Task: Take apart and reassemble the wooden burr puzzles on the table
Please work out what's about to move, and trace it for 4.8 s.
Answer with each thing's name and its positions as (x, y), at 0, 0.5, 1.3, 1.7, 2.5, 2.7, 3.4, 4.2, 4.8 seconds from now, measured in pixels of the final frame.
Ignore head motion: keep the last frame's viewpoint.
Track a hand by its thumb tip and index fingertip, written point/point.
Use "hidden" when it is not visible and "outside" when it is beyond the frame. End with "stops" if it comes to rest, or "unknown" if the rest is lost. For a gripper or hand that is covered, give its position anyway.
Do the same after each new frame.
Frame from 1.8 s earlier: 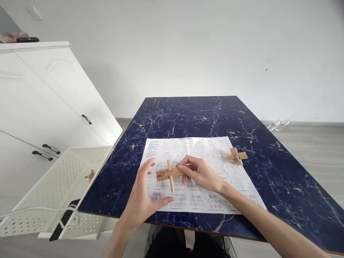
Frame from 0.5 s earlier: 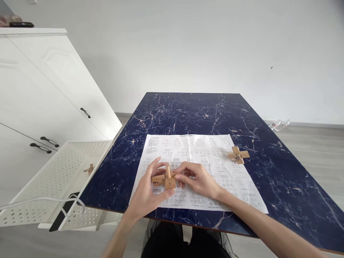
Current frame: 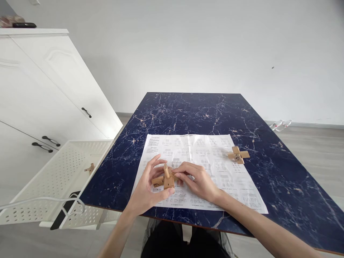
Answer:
flat wooden slat with side notch, marked 1: (169, 182) (148, 151) (150, 156) stops
flat wooden slat with slot, marked 2: (167, 171) (170, 174) (174, 167) (171, 170) (151, 166) (144, 166) (144, 162) (143, 158) (143, 158)
flat wooden slat with side notch, marked 3: (165, 178) (167, 174) (171, 166) (171, 168) (181, 155) (176, 154) (157, 154) stops
left hand: (172, 189)/(162, 157) (154, 158)/(140, 138) (178, 189)/(172, 147) (175, 185)/(175, 154) (156, 178)/(151, 152) (149, 175)/(142, 153) (154, 167)/(147, 152) (166, 184)/(169, 181) (173, 188)/(174, 191)
right hand: (177, 174)/(172, 175) (177, 168)/(179, 171) (181, 161)/(182, 163) (181, 161)/(181, 164) (190, 150)/(190, 154) (183, 149)/(183, 154) (160, 157)/(160, 158) (239, 157)/(237, 153) (238, 152)/(245, 157)

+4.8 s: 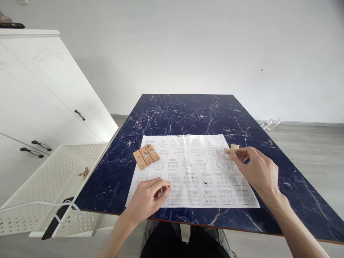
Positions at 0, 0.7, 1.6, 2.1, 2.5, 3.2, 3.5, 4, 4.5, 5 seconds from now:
pale notched wooden block with narrow neck: (234, 151) (185, 186) (176, 188) (181, 179) (185, 176) (187, 180) (188, 179) stops
pale notched wooden block: (233, 153) (184, 183) (175, 181) (177, 174) (170, 169) (164, 170) (171, 176) (181, 181) (180, 174) (177, 176)
pale notched wooden block with end numeral: (236, 156) (192, 187) (180, 196) (182, 183) (175, 178) (169, 178) (173, 180) (189, 178) (200, 180) (196, 179)
left hand: (170, 189)/(171, 192) (188, 198)/(193, 175) (166, 191)/(186, 178) (183, 183)/(187, 176) (168, 169)/(177, 170) (168, 170)/(171, 173) (174, 177)/(177, 174) (183, 195)/(189, 190) (184, 176)/(181, 169) (190, 185)/(185, 165)
right hand: (232, 151)/(238, 156) (195, 192)/(194, 186) (189, 200)/(181, 196) (182, 183)/(179, 177) (186, 176)/(184, 170) (184, 174)/(184, 170) (180, 178)/(180, 184) (191, 168)/(189, 180) (203, 168)/(205, 178) (201, 172)/(197, 170)

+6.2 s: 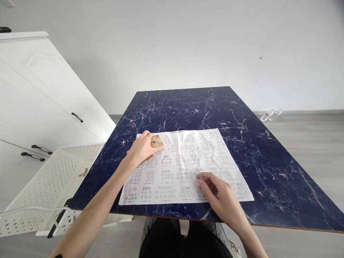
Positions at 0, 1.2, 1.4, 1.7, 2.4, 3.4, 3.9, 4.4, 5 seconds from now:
left hand: (164, 147)/(157, 137) (158, 186)/(156, 192) (157, 188)/(155, 194) (158, 188)/(156, 193) (158, 188)/(157, 192) (159, 187)/(157, 192) (158, 187)/(157, 192) (158, 187)/(157, 192) (149, 170)/(144, 160)
right hand: (200, 181)/(197, 181) (202, 182)/(199, 181) (202, 183)/(200, 181) (203, 183)/(200, 181) (205, 182)/(203, 183) (205, 184)/(203, 185) (203, 185)/(202, 186) stops

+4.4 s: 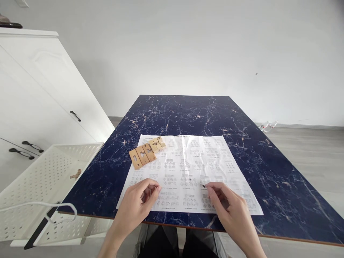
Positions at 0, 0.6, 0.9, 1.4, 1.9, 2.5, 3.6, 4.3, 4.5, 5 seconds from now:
flat wooden slat with side notch, marked 1: (142, 155) (142, 155) (144, 157) (144, 162) (188, 183) (187, 181) (182, 176) stops
flat wooden slat with slot, marked 2: (135, 159) (135, 159) hidden hidden hidden (179, 182) (166, 170) (165, 171) stops
flat wooden slat with side notch, marked 3: (149, 152) (149, 152) (150, 152) (150, 159) (193, 179) (196, 182) (196, 180) (175, 187) (172, 191) (171, 191)
left hand: (161, 189)/(158, 195) (152, 170)/(147, 160) (155, 162)/(147, 144) (156, 166)/(149, 149) (205, 197)/(196, 164) (189, 199)/(185, 167) (162, 173)/(164, 174) (161, 181)/(167, 171) (160, 182)/(165, 171) (159, 186)/(164, 169)
right hand: (208, 189)/(205, 191) (208, 190)/(206, 192) (207, 191)/(205, 192) (209, 190)/(206, 193) (211, 190)/(206, 192) (196, 196)/(196, 181) (198, 188)/(200, 184) (176, 194)/(178, 197) (174, 195)/(178, 200) (174, 196)/(177, 201)

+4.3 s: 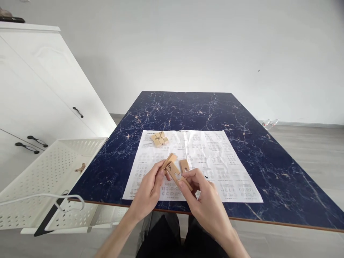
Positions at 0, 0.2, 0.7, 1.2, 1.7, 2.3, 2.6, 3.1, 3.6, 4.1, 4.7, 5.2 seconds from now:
flat wooden slat with side notch, marked 1: (185, 168) (185, 168) (185, 168) (185, 168) (185, 168) (185, 168) (185, 168) (185, 168) (186, 172) (193, 172) (181, 175) (171, 177)
flat wooden slat with slot, marked 2: (169, 161) (169, 163) (169, 163) (170, 164) (171, 164) (176, 172) (175, 173) (174, 170) (163, 164) (168, 171) stops
flat wooden slat with side notch, marked 3: (178, 176) (175, 179) (173, 179) (177, 179) (177, 177) (172, 169) (171, 169) (169, 168) (161, 163) (167, 167) (163, 167) (162, 168)
left hand: (165, 170)/(170, 162) (164, 171)/(168, 162) (163, 175)/(167, 160) (163, 176)/(168, 161) (166, 178)/(171, 159) (169, 182)/(177, 166) (167, 182)/(176, 169) (162, 179)/(173, 168) (159, 171)/(163, 161) (163, 176)/(157, 156) (162, 175)/(162, 162) (159, 176)/(169, 163)
right hand: (179, 181)/(181, 184) (178, 182)/(181, 188) (178, 183)/(180, 189) (180, 181)/(182, 186) (177, 177)/(179, 177) (174, 179)/(181, 178) (173, 180)/(182, 179) (169, 180)/(177, 179) (184, 176)/(189, 176) (194, 169)/(195, 174) (183, 178)/(184, 175) (171, 179)/(169, 182)

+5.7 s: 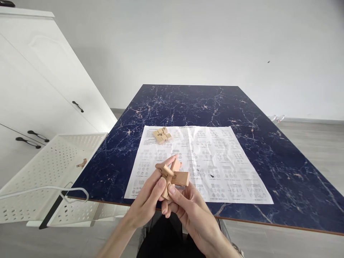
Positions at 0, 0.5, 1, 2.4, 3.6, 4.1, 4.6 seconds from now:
flat wooden slat with side notch, marked 1: (172, 179) (170, 184) (176, 180) (235, 132) stops
flat wooden slat with slot, marked 2: (176, 178) (175, 181) (179, 176) (234, 131) stops
flat wooden slat with side notch, marked 3: (166, 171) (165, 178) (172, 176) (236, 133) stops
pale notched wooden block with narrow neck: (163, 135) (163, 135) (163, 135) (163, 135) (172, 140) (180, 148) (180, 150)
pale notched wooden block: (159, 136) (159, 136) (159, 136) (159, 136) (166, 141) (175, 149) (168, 141)
pale notched wooden block with end numeral: (167, 133) (167, 133) (167, 133) (167, 133) (177, 139) (194, 143) (205, 137)
left hand: (166, 177)/(174, 158) (154, 164)/(173, 161) (161, 168)/(174, 155) (172, 172)/(175, 171) (181, 149)/(176, 129) (191, 163)/(190, 136) (174, 150)/(172, 136)
right hand: (170, 184)/(166, 185) (170, 191)/(176, 187) (182, 186)/(180, 176) (202, 142)/(204, 146) (199, 135)/(201, 141) (193, 138)/(191, 140) (204, 130)/(210, 144)

